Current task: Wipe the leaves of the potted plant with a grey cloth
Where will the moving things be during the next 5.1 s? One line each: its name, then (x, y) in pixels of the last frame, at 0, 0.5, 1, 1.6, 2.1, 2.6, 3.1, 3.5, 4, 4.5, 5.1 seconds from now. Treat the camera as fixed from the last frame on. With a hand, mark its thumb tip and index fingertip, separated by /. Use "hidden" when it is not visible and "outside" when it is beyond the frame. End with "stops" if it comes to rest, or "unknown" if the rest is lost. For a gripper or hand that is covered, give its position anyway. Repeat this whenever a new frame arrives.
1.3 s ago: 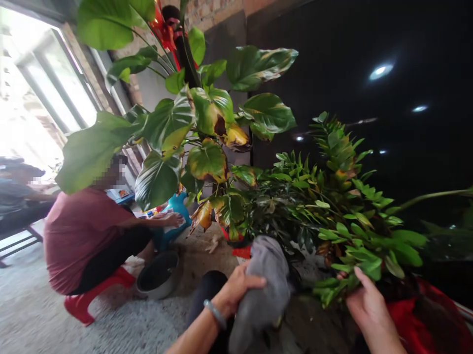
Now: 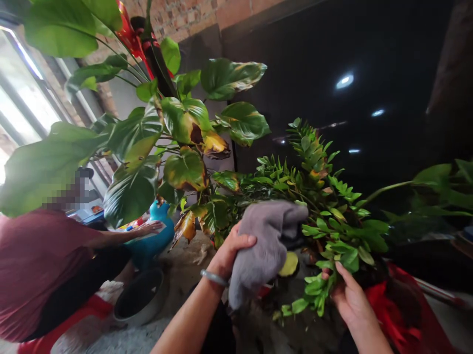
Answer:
grey cloth with yellow underside: (262, 246) (272, 239) (285, 245) (311, 241) (282, 251) (280, 262) (273, 278) (282, 309) (292, 318) (302, 321) (274, 300)
left hand: (259, 245)/(263, 224) (268, 235)/(274, 218) (283, 239)/(292, 226) (314, 235)/(319, 222) (289, 236)/(286, 227) (290, 248)/(286, 234) (280, 265)/(276, 248) (286, 304)/(291, 276) (289, 318)/(292, 280) (293, 326)/(298, 288) (282, 285)/(280, 253)
right hand: (332, 263)/(336, 261) (337, 262)/(340, 267) (340, 261)/(336, 263) (337, 264)/(334, 265) (337, 263)/(334, 266) (333, 261)/(331, 264) (333, 261)/(330, 261) (327, 260)/(322, 261) (328, 258)/(323, 258) (323, 257)/(319, 258) (322, 262)/(322, 261)

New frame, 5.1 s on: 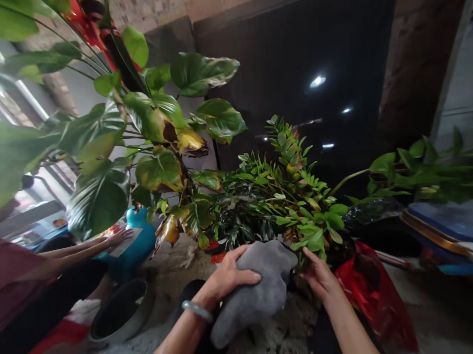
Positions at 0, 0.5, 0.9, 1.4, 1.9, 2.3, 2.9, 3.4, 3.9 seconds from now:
grey cloth with yellow underside: (256, 290) (252, 297) (231, 288) (221, 245) (232, 234) (244, 222) (259, 226) (257, 217) (270, 309)
left hand: (263, 274)/(262, 245) (253, 284)/(256, 255) (232, 268)/(233, 258) (216, 239)/(220, 238) unknown
right hand: (300, 248)/(301, 247) (302, 250)/(304, 245) (297, 248)/(300, 244) (297, 246)/(299, 245) (298, 248)/(300, 244) (297, 248)/(299, 244) (295, 248)/(298, 250) (292, 246)/(301, 257) (294, 237)/(285, 240)

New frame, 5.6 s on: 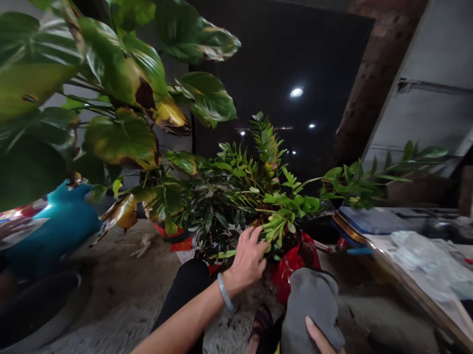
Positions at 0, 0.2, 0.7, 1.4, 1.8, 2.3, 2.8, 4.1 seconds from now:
grey cloth with yellow underside: hidden hidden (294, 282) (340, 260) (254, 283) (265, 274) (287, 262) (263, 279)
left hand: (262, 258)/(273, 247) (241, 263)/(247, 246) (235, 259)/(244, 248) stops

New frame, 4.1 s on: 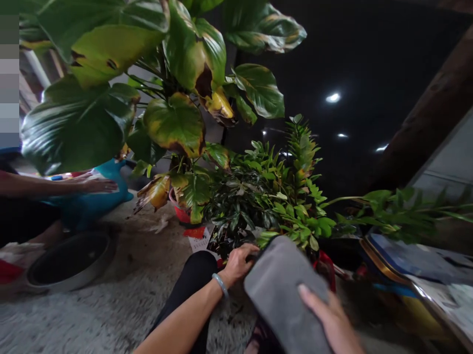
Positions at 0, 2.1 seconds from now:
grey cloth with yellow underside: (287, 293) (236, 268)
right hand: (303, 278)/(300, 275) (240, 255)/(240, 255)

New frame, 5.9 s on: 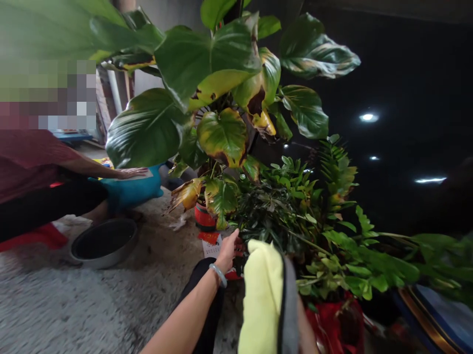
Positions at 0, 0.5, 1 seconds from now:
grey cloth with yellow underside: hidden (280, 285) (264, 285)

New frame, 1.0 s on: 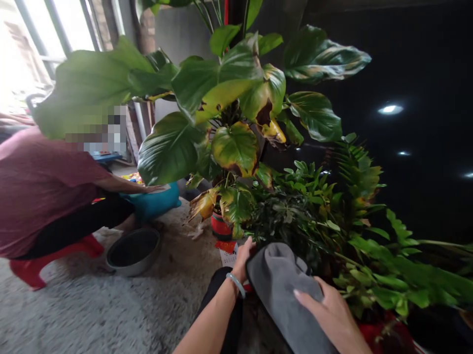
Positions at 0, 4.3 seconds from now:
grey cloth with yellow underside: (287, 297) outside
left hand: (253, 233)/(258, 246) (322, 283)/(341, 284)
right hand: (299, 278)/(306, 274) outside

